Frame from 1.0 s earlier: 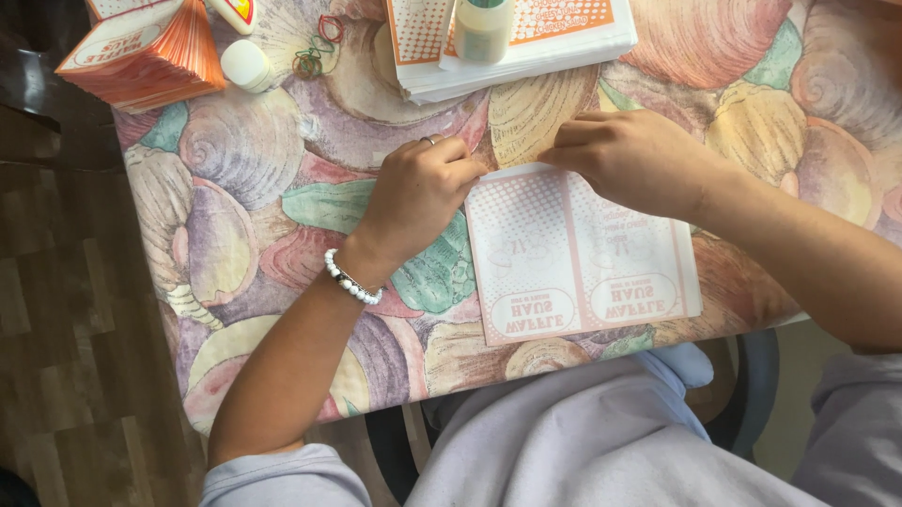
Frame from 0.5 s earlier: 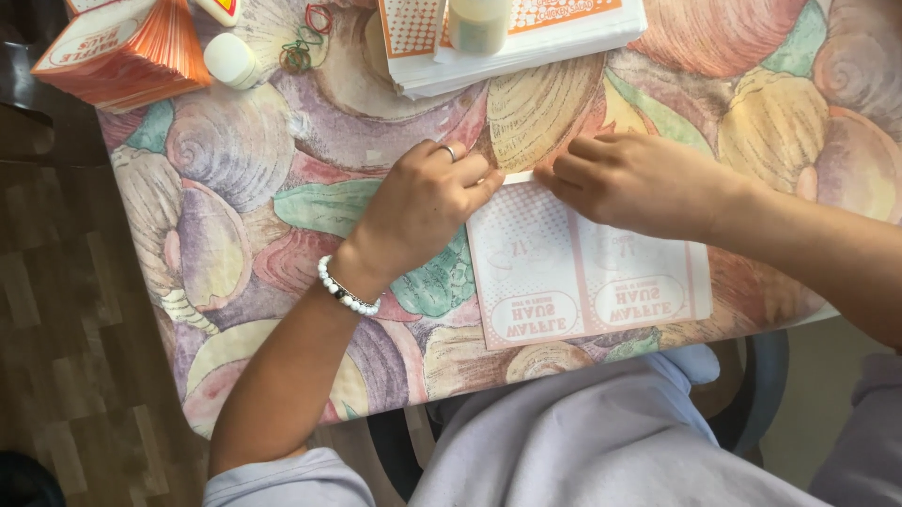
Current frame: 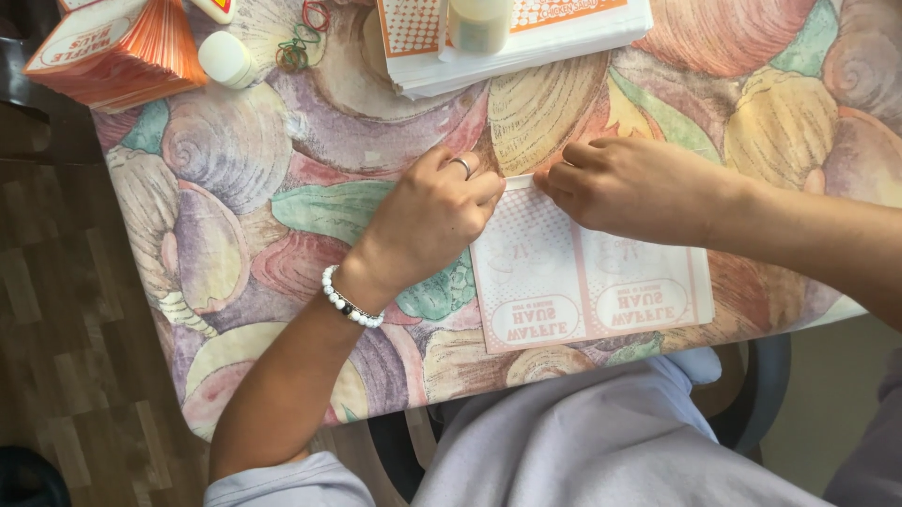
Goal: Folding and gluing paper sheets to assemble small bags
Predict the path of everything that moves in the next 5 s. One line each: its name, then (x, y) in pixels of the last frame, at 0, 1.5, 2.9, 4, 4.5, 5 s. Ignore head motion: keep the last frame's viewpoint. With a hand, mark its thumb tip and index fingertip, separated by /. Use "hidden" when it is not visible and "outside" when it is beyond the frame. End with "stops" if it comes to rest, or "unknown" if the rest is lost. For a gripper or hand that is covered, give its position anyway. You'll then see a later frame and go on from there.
left hand: (488, 188)/(482, 202) (491, 224)/(520, 178) (520, 226)/(556, 168) (539, 210)/(582, 159) (542, 214)/(580, 157) (544, 206)/(583, 160)
right hand: (577, 183)/(562, 184) (682, 173)/(620, 163) (661, 173)/(611, 156) (697, 167)/(653, 146) (692, 168)/(631, 144) (742, 174)/(703, 150)

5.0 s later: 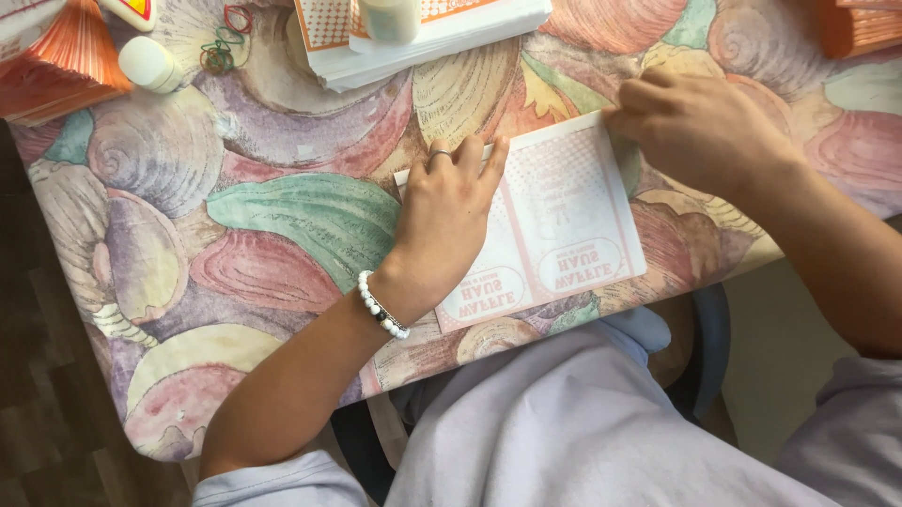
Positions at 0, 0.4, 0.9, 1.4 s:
white Waffle Haus printed paper sheet: (521, 224) (519, 227) (541, 211) (579, 142)
left hand: (470, 186)/(501, 140) (495, 191)/(495, 149) (515, 167)/(510, 157) (498, 177)/(466, 170)
right hand: (646, 144)/(611, 126) (575, 156)/(556, 154) (764, 112)/(764, 60) (622, 136)/(642, 122)

